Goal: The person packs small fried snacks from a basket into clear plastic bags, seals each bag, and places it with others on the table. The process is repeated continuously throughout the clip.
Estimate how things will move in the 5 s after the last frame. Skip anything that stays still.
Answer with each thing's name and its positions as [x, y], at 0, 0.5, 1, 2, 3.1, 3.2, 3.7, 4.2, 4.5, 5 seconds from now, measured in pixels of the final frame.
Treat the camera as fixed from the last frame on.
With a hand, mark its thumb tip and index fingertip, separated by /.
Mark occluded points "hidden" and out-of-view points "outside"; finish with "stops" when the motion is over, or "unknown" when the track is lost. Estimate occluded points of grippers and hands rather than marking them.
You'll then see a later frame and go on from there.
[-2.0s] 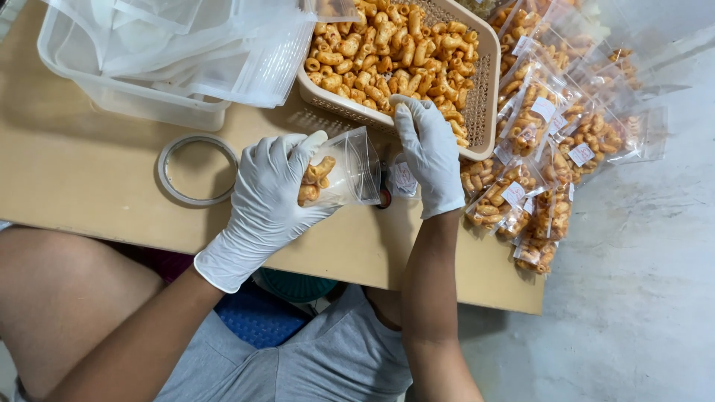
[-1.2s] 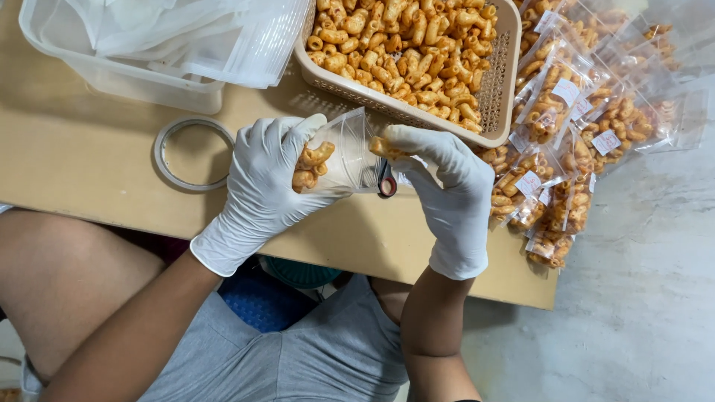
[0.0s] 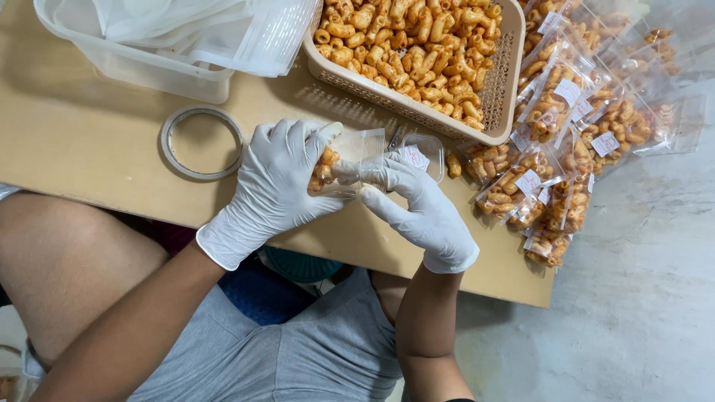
clear plastic snack bag: [334, 166] [335, 167] [335, 169] [348, 176] [342, 169] [343, 167] [326, 149] [334, 144] stops
left hand: [362, 184]/[327, 144] [356, 182]/[334, 135] [354, 189]/[337, 137] [328, 157]/[340, 154] [347, 197]/[340, 125] [348, 188]/[332, 128] [343, 172]/[301, 109] [346, 169]/[311, 116] stops
right hand: [354, 189]/[341, 177] [359, 190]/[344, 175] [355, 190]/[341, 178] [394, 174]/[384, 155] [355, 175]/[342, 160] [361, 180]/[353, 160] [407, 71]/[413, 97] [385, 77]/[389, 78] [368, 76]/[384, 55] [371, 76]/[371, 62]

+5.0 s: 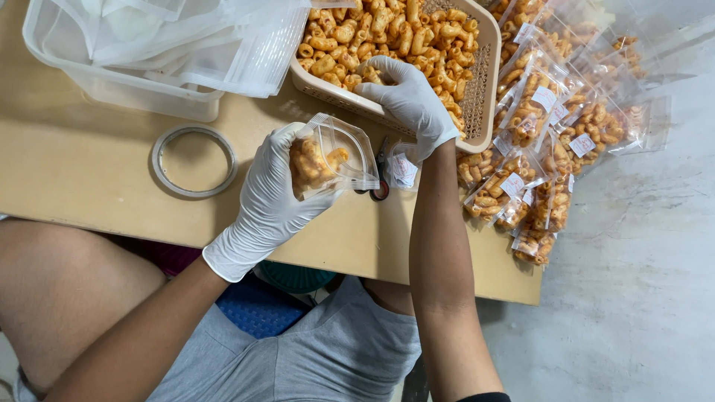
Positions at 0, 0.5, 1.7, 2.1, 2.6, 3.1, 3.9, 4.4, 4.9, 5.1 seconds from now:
small bunch of fried snacks: [377, 78] [393, 58] [388, 70] [398, 64] [394, 66] [390, 71] [382, 78] [400, 62] [430, 66] [418, 113]
right hand: [357, 88]/[357, 74] [381, 57]/[375, 46] [392, 66]/[375, 66] [389, 56]/[385, 55] [408, 71]/[386, 54] [402, 53]/[394, 56] [361, 79]/[368, 85] [386, 59]/[388, 44] [432, 64]/[444, 42] [429, 118]/[432, 91]

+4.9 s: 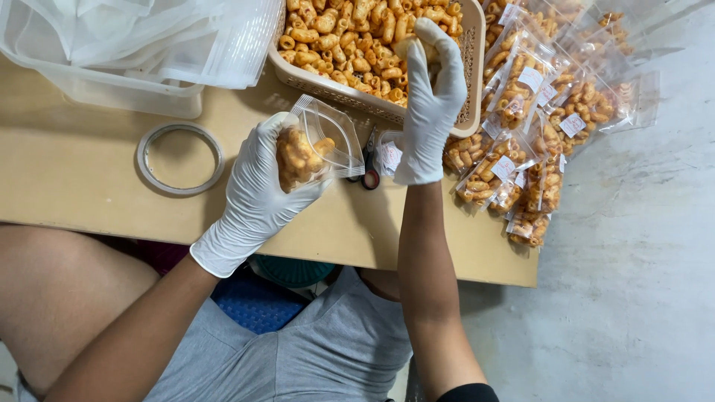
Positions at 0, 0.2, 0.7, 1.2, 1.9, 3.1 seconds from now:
clear plastic snack bag: [314, 146] [318, 150] [328, 161] [330, 164] [327, 171] [324, 174]
small bunch of fried snacks: [411, 50] [402, 98] [384, 144] [367, 154] [345, 169] hidden
left hand: [325, 172]/[292, 121] [328, 184]/[296, 123] [333, 187]/[312, 127] [331, 190]/[315, 130] [335, 192]/[316, 140] [333, 191]/[314, 141]
right hand: [413, 48]/[424, 25] [413, 102]/[415, 75] [384, 150]/[397, 127] [368, 160]/[383, 138] [367, 168]/[370, 161] [343, 190]/[338, 172]

